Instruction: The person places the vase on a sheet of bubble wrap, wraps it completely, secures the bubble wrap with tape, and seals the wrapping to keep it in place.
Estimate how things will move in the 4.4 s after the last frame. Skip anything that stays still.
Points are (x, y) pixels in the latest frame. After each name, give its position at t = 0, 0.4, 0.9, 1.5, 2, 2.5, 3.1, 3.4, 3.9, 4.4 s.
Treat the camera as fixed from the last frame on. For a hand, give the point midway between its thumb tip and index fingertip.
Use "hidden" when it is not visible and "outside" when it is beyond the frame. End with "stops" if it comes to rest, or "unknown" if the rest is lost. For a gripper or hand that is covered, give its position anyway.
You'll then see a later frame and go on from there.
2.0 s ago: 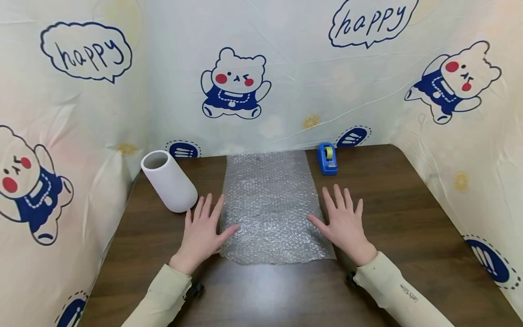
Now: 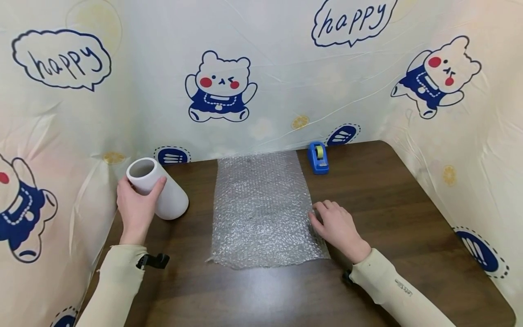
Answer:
white ceramic vase: (159, 189) (160, 189) (169, 188) (210, 195) (241, 207) (254, 210) (260, 216) (263, 221) (265, 227) (268, 233)
left hand: (137, 175) (138, 176) (147, 177) (188, 184) (217, 193) (227, 198) (230, 208) (220, 205) (239, 226) (241, 235)
right hand: (305, 213) (305, 214) (304, 212) (293, 211) (270, 217) (264, 219) (270, 227) (275, 228) (277, 228) (282, 232)

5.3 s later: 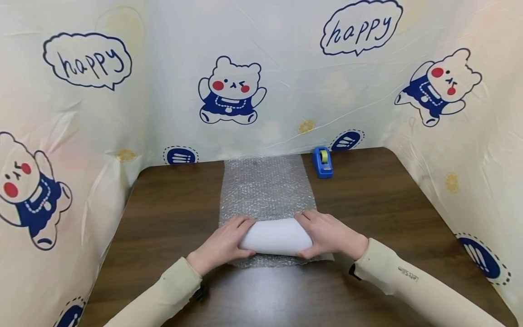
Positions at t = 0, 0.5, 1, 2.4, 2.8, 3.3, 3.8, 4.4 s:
left hand: (248, 237) (251, 246) (246, 268) (247, 252) (247, 248) (246, 246) (246, 245) (249, 237)
right hand: (289, 236) (288, 235) (288, 234) (274, 238) (268, 242) (270, 224) (271, 230) (272, 230)

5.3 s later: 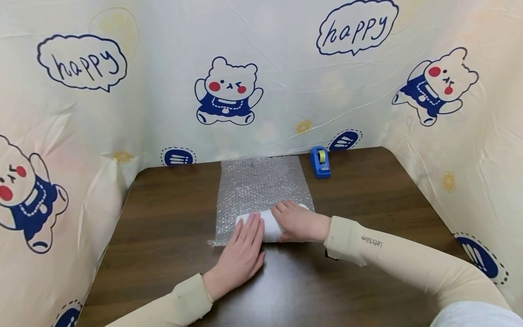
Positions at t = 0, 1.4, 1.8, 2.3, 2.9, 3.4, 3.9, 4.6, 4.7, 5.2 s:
left hand: (257, 237) (252, 228) (252, 229) (253, 227) (253, 227) (253, 220) (250, 212) (250, 216) (250, 217) (252, 224)

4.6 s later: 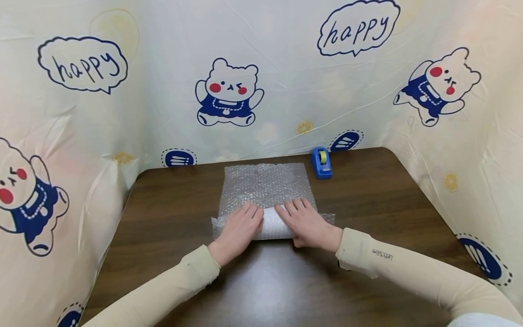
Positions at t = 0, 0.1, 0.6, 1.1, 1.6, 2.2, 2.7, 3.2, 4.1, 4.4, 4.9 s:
left hand: (252, 218) (252, 219) (254, 226) (253, 223) (255, 223) (257, 226) (257, 227) (256, 227) (257, 233) (258, 231) (256, 229)
right hand: (276, 225) (276, 224) (275, 221) (276, 217) (278, 219) (272, 219) (271, 210) (273, 228) (277, 227) (277, 226) (276, 223)

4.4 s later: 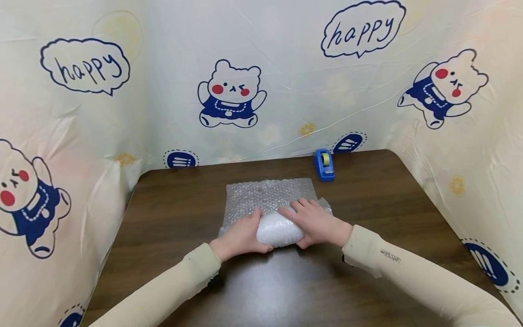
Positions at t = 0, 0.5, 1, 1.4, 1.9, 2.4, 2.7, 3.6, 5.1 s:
right hand: (279, 228) (278, 225) (281, 222) (280, 221) (279, 219) (277, 217) (277, 218) (276, 225) (273, 218)

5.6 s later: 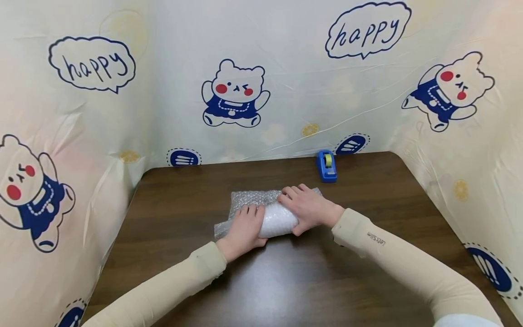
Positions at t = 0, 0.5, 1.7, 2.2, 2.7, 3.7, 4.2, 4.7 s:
right hand: (277, 216) (273, 224) (279, 228) (278, 226) (276, 221) (275, 215) (276, 225) (275, 225)

